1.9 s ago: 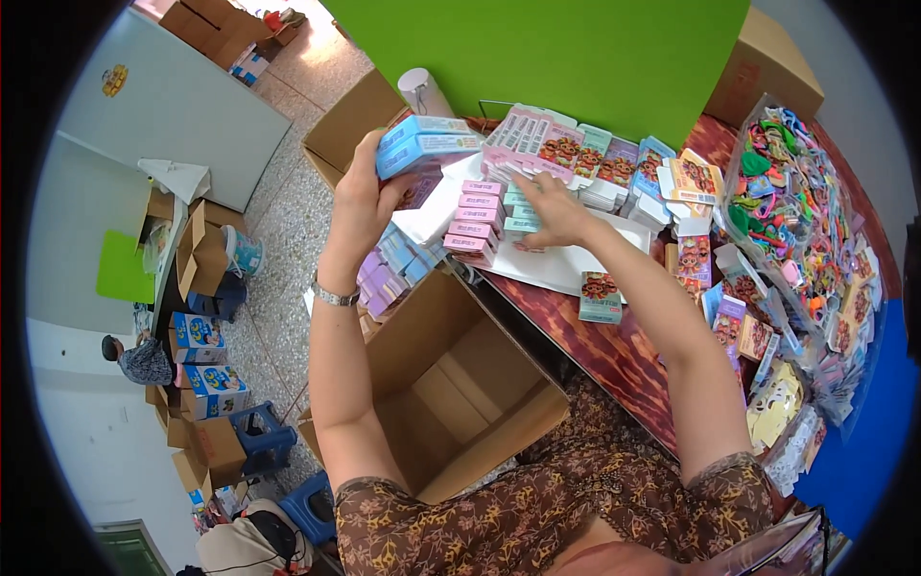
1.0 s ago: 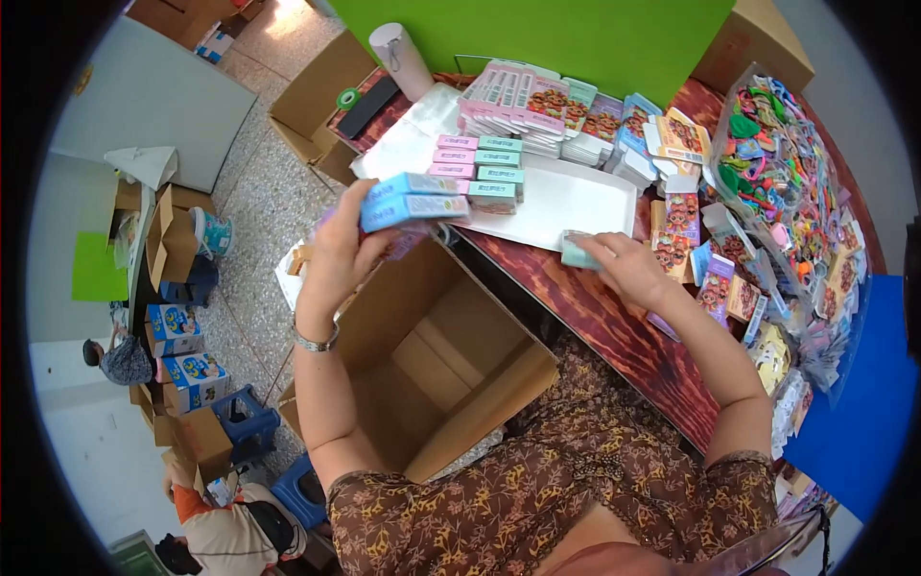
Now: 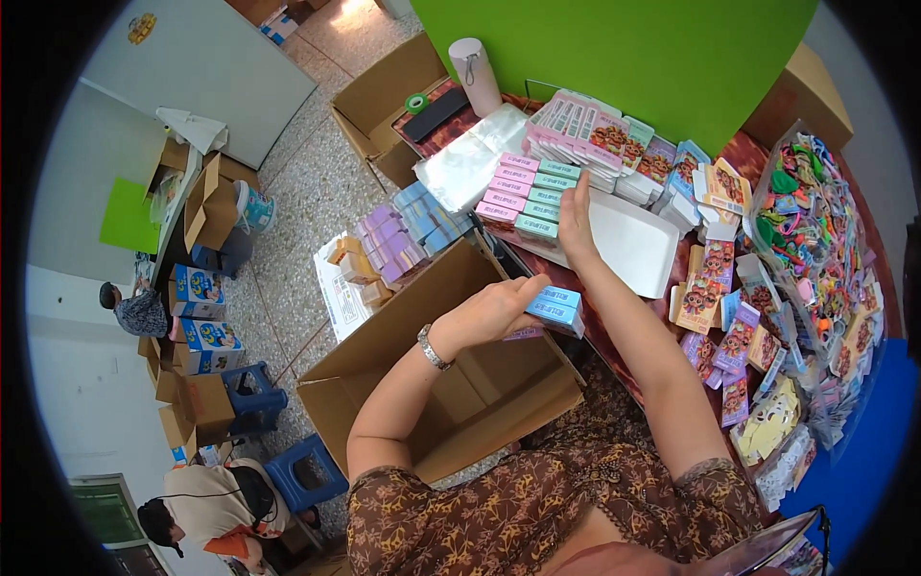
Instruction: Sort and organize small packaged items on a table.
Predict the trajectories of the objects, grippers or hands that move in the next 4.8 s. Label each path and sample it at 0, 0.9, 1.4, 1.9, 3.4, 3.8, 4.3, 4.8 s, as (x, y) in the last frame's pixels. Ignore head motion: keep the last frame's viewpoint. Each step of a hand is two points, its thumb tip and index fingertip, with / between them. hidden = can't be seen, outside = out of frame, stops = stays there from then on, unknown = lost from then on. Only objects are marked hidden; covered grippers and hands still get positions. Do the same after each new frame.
pair of blue small boxes: (554, 308) (610, 271) (599, 207) (596, 199) (602, 209) stops
purple small box: (524, 331) (566, 304) (588, 295) hidden (639, 215) stops
blue small box: hidden hidden hidden hidden hidden (769, 373) (767, 399) (720, 420)
left hand: (538, 323)/(546, 281) (580, 294)/(595, 239) (586, 304)/(594, 280) (600, 278)/(602, 245) (642, 300)/(661, 287) (702, 389)/(727, 382) (719, 423)/(761, 382) (704, 441)/(724, 400)
right hand: (566, 189)/(583, 172) (616, 298)/(622, 253) (604, 215)/(617, 184) (610, 224)/(625, 179) (762, 332)/(767, 317) (751, 391)/(778, 379) (775, 412)/(786, 391) (730, 427)/(748, 406)

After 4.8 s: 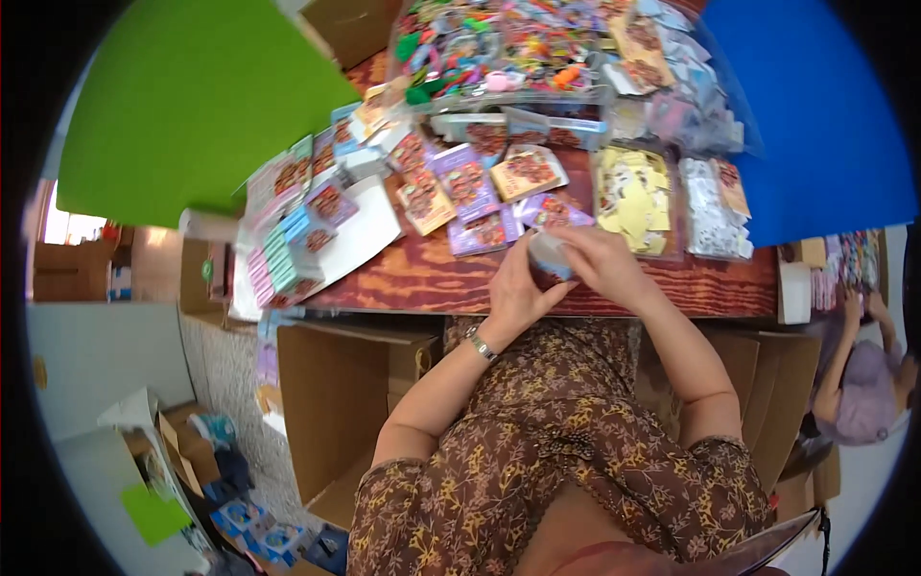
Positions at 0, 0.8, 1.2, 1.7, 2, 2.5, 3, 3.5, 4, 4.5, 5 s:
blue small box: (550, 255) (534, 271) (541, 266) (547, 258) (547, 262) (545, 252) (556, 257) (549, 258) stops
grey striped card: hidden hidden hidden hidden (689, 74) (578, 231) (559, 246) hidden hidden hidden hidden
small yellow card: hidden hidden hidden hidden hidden hidden hidden hidden (641, 212) (697, 215) (658, 193)
left hand: (568, 282)/(537, 237) (548, 282)/(522, 250) (551, 282)/(527, 243) (556, 280)/(532, 237) (555, 283)/(533, 242) (551, 271)/(527, 229) (557, 279)/(538, 233) (550, 277)/(528, 233) stops
right hand: (563, 251)/(555, 219) (646, 129)/(653, 121) (651, 116)/(645, 108) (661, 120)/(661, 118) (694, 91)/(690, 83) (609, 234)/(605, 219) (582, 260)/(570, 245) (624, 220)/(630, 207) (642, 212)/(640, 209) (704, 205)/(705, 203) (660, 189)/(661, 183)

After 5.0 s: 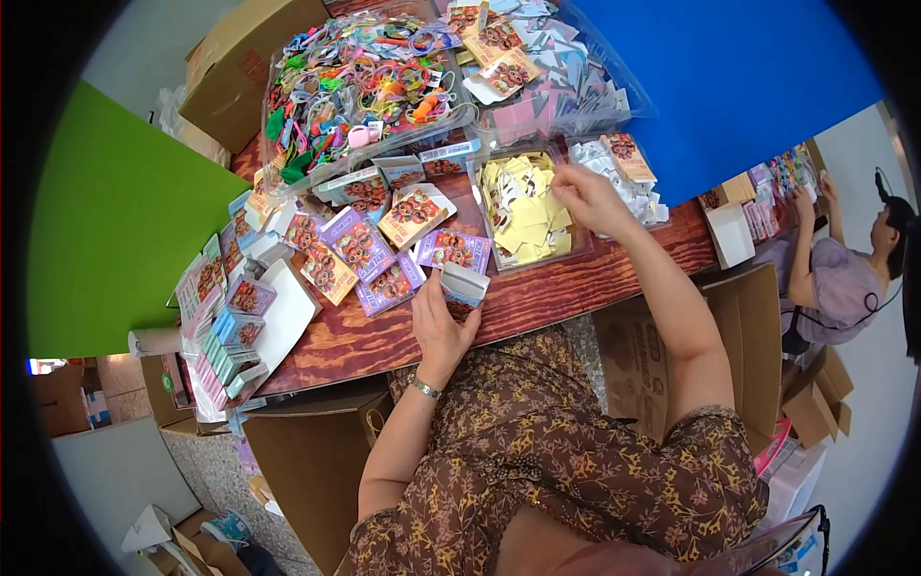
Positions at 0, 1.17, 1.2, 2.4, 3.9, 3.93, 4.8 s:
blue small box: (462, 289) (476, 277) (473, 277) (459, 286) (446, 276) (446, 278) (436, 300)
red loop keychain: hidden hidden hidden (405, 66) (409, 237) (413, 250) (434, 299)
left hand: (474, 303)/(434, 268) (479, 300)/(446, 259) (479, 301)/(445, 260) (471, 310)/(427, 274) (460, 296)/(414, 270) (460, 297)/(414, 272) (464, 304)/(400, 288)
right hand: (557, 186)/(557, 179) (481, 265)/(486, 258) (476, 268)/(481, 260) (408, 59)/(399, 59) (410, 210)/(403, 204) (414, 228)/(406, 220) (464, 305)/(459, 290)

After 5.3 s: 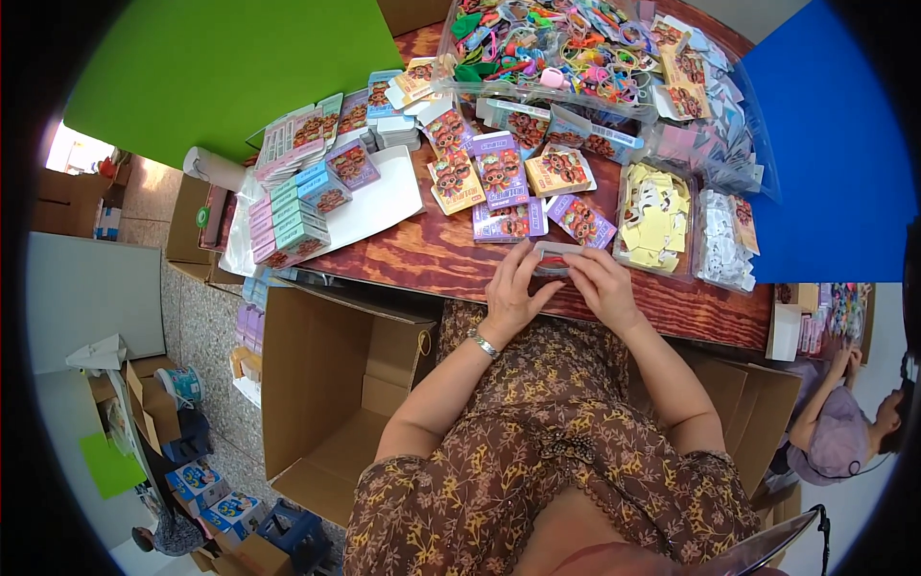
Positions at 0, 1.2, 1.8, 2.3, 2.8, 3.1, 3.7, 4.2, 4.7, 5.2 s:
blue small box: (555, 259) (543, 270) (549, 273) (548, 274) (539, 275) (547, 267) (463, 230) (334, 200) (323, 204) (323, 204)
blue small box: (568, 127) (568, 127) (568, 127) (568, 127) (568, 127) (568, 127) (568, 127) (568, 127) (568, 127) (576, 160)
left hand: (554, 282)/(537, 248) (530, 281)/(536, 265) (530, 284)/(536, 270) (538, 284)/(542, 258) (534, 278)/(540, 260) (535, 279)/(539, 261) (445, 248)/(442, 223) (318, 206)/(317, 200) (363, 208)/(364, 179) (566, 224)/(556, 172)
right hand: (570, 275)/(570, 257) (558, 282)/(550, 274) (561, 286)/(548, 274) (554, 279)/(551, 256) (559, 286)/(551, 265) (561, 286)/(548, 267) (524, 269)/(504, 243) (539, 250)/(527, 229) (588, 168)/(591, 157) (599, 177)/(608, 163)

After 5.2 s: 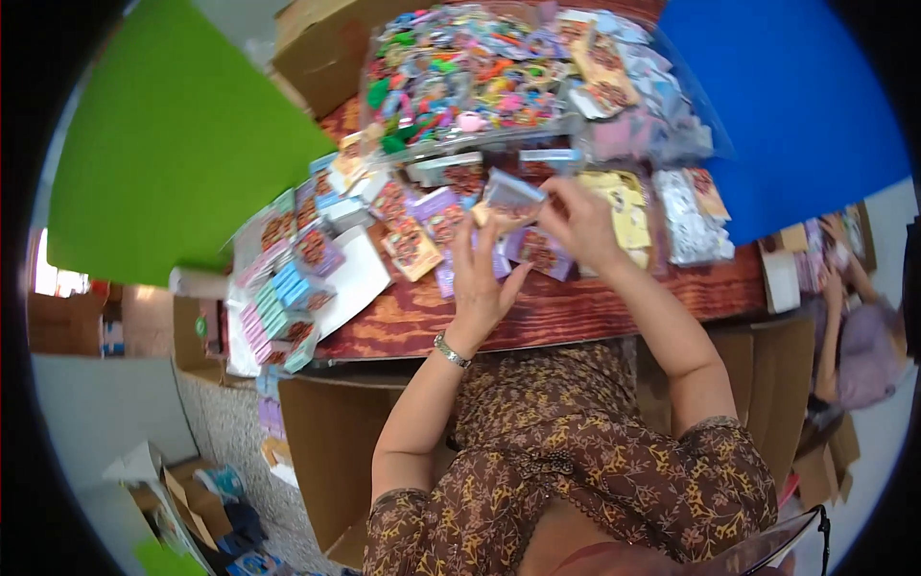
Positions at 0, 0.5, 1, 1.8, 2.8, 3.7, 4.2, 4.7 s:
blue small box: (511, 199) (540, 302) (551, 297) (552, 292) (557, 295) (561, 291) (550, 286) (563, 284)
pink card: hidden (611, 134) (611, 134) (561, 274) (558, 292) (563, 286) (551, 280) (565, 280)
small yellow card: hidden hidden hidden hidden (643, 199) (670, 225) (645, 236) (651, 225)
left hand: (521, 261)/(493, 218) (552, 324)/(528, 287) (557, 324)/(537, 281) (553, 312)/(528, 263) (556, 320)/(542, 269) (560, 317)/(542, 265) (550, 313)/(530, 260) (557, 311)/(543, 260)
right hand: (539, 206)/(544, 189) (627, 166)/(625, 156) (608, 125)/(594, 115) (589, 278)/(581, 255) (648, 193)/(645, 186) (674, 219)/(680, 224) (646, 233)/(651, 231) (655, 220)/(655, 222)

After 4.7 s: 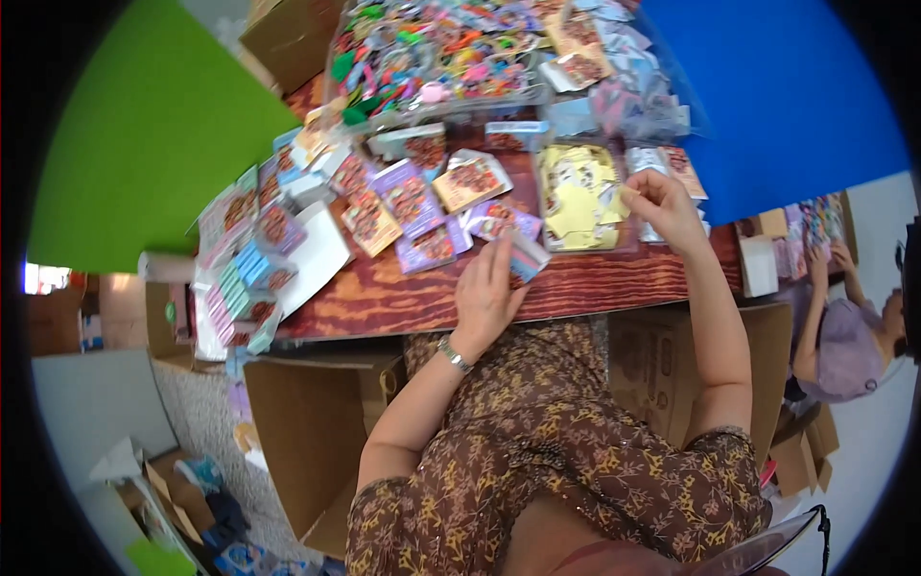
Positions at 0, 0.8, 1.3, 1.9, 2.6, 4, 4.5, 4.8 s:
blue small box: (525, 259) (495, 265) (493, 265) (479, 239) (475, 253) (471, 276) stops
pink card: (528, 255) (502, 259) (498, 261) hidden hidden hidden hidden hidden
bluish purple loop keychain: hidden (508, 12) (499, 10) (450, 210) (451, 229) hidden hidden hidden
left hand: (521, 288)/(505, 234) (506, 290)/(483, 243) (503, 291)/(475, 247) (493, 266)/(446, 222) (490, 276)/(444, 234) (477, 293)/(460, 274) (460, 286)/(460, 271) (452, 286)/(455, 274)
right hand: (624, 194)/(625, 197) (486, 83)/(483, 71) (518, 33)/(507, 28) (470, 207)/(458, 187) (481, 235)/(472, 220) (483, 278)/(475, 267) (488, 284)/(474, 275) (485, 288)/(474, 280)

